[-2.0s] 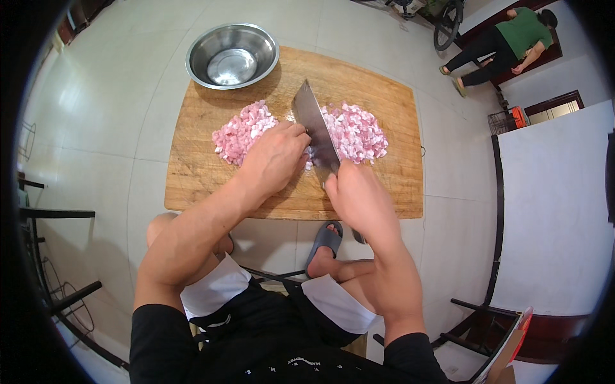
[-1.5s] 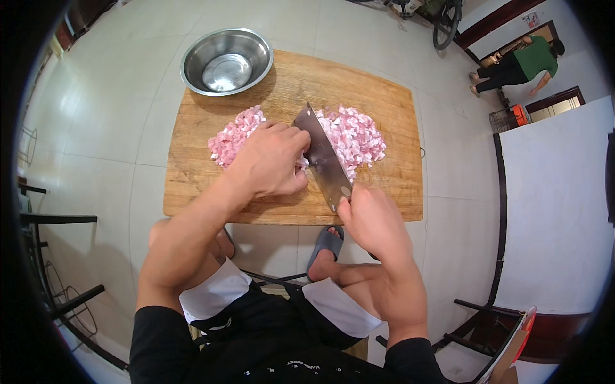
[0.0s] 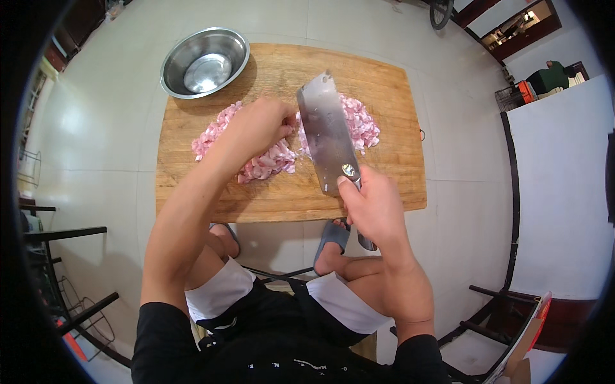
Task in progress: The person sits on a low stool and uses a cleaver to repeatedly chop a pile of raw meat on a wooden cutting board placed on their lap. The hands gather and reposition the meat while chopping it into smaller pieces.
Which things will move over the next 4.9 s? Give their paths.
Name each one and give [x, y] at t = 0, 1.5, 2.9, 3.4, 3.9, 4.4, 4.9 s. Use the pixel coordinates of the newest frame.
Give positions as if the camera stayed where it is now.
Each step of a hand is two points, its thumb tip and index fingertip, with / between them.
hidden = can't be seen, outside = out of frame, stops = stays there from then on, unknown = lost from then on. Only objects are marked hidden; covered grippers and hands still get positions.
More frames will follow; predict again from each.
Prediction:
steel cleaver: [329, 136] [332, 112] [297, 115] [334, 125] [313, 156] [296, 123] [293, 124]
bunch of raw pork strips: [269, 161] [277, 162] hidden [288, 155] [287, 154] stops
left hand: [286, 127]/[285, 122] [280, 141]/[281, 137] [292, 170]/[289, 165] [288, 152]/[285, 148] [286, 159]/[285, 152] [288, 159]/[285, 155] [288, 150]/[279, 132]
right hand: [342, 179]/[348, 189] [333, 145]/[328, 153] [312, 160]/[322, 166] [352, 159]/[353, 170] [337, 197]/[347, 206] [315, 172]/[327, 177] [315, 170]/[327, 175]

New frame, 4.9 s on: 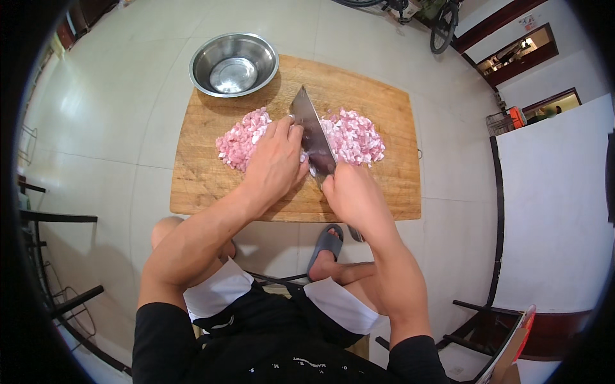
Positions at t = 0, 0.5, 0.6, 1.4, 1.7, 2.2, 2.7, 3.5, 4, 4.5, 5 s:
steel cleaver: [312, 134] [319, 135] [312, 126] [357, 130] [353, 135] [325, 150] [318, 119] [328, 160] [315, 121] [322, 139] [316, 125]
bunch of raw pork strips: [302, 158] [296, 161] [295, 162] [286, 167] [298, 161] [305, 166] hidden hidden hidden hidden hidden
left hand: [304, 157]/[299, 140] [302, 163]/[301, 152] [302, 164]/[301, 154] [298, 137]/[294, 133] [305, 162]/[304, 152] [306, 169]/[308, 160] [309, 173]/[309, 165] [307, 170]/[306, 164] [307, 169]/[302, 167] [306, 160]/[302, 147] [305, 158]/[302, 151]
right hand: [330, 178]/[338, 183] [332, 180]/[339, 186] [326, 171]/[333, 177] [350, 174]/[348, 179] [353, 184]/[354, 191] [343, 191]/[352, 196] [334, 159]/[337, 166] [346, 200]/[351, 210] [328, 164]/[334, 173] [339, 179]/[345, 194] [328, 169]/[336, 177]

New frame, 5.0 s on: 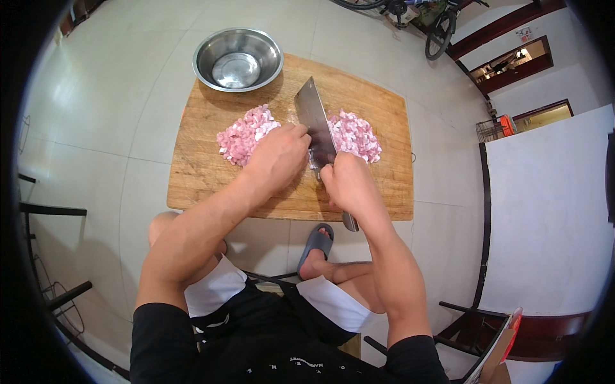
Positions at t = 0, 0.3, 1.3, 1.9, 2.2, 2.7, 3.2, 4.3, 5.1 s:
steel cleaver: [315, 125] [316, 125] [332, 121] [326, 158] [317, 134] [328, 122] [331, 154] [329, 125] [325, 162]
right hand: [326, 168]/[333, 177] [328, 169]/[335, 180] [340, 152]/[337, 161] [341, 196]/[347, 205] [326, 179]/[333, 188] [338, 156]/[335, 162] [347, 189]/[351, 196] [341, 155]/[341, 162] [340, 199]/[345, 205]

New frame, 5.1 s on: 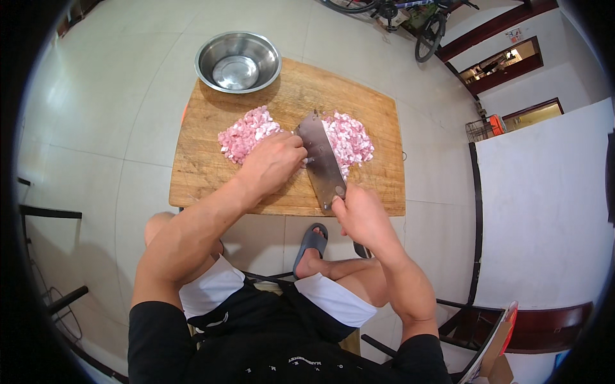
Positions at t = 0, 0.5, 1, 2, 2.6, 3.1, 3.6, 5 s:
steel cleaver: [321, 161] [311, 135] [314, 137] [340, 130] [321, 161] [312, 123] [344, 125] [333, 127]
left hand: [298, 165]/[296, 160] [297, 159]/[294, 157] [299, 162]/[295, 159] [298, 172]/[296, 162] [304, 176]/[300, 175] [305, 177]/[301, 177] [303, 168]/[300, 164] [302, 161]/[304, 150]
right hand: [337, 196]/[341, 202] [322, 174]/[331, 184] [325, 178]/[330, 186] [350, 156]/[351, 160] [336, 197]/[342, 205] [324, 158]/[330, 166] [353, 155]/[353, 162] [344, 152]/[343, 160]

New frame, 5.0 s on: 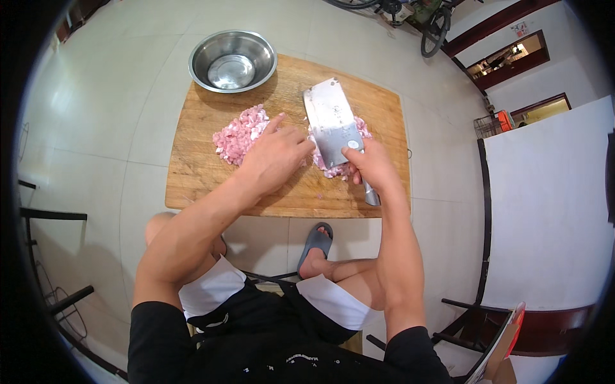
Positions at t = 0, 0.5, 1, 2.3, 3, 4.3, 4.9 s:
steel cleaver: [333, 125] [320, 155] [308, 136] [317, 157] [307, 118] [311, 151] [329, 131]
left hand: [301, 160]/[303, 149] [294, 164]/[292, 151] [293, 164]/[295, 160] [293, 166]/[291, 159] [294, 166]/[294, 163] [293, 165]/[292, 163] [297, 167]/[291, 157]
right hand: [345, 151]/[344, 158] [339, 187]/[345, 195] [321, 179]/[328, 188] [333, 192]/[339, 197] [318, 154]/[322, 165] [323, 189]/[333, 198] [342, 155]/[343, 166]

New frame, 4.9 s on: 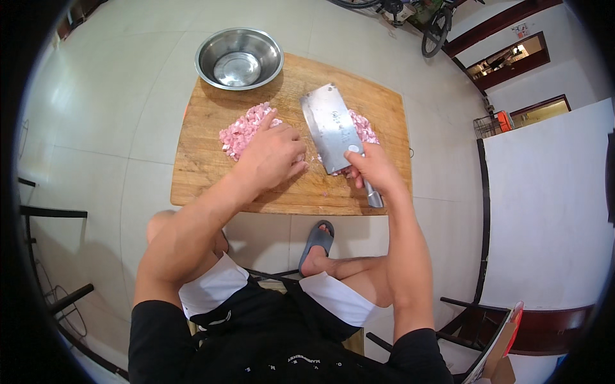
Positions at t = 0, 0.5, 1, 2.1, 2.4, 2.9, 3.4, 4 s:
steel cleaver: [332, 130] [331, 149] [314, 151] [310, 133] [305, 112] [348, 130] [321, 156] [305, 118]
right hand: [346, 153]/[347, 164] [350, 179]/[356, 188] [331, 187]/[340, 197] [322, 174]/[331, 185] [316, 146]/[323, 153] [358, 159]/[359, 170] [337, 186]/[343, 196] [317, 157]/[325, 169]

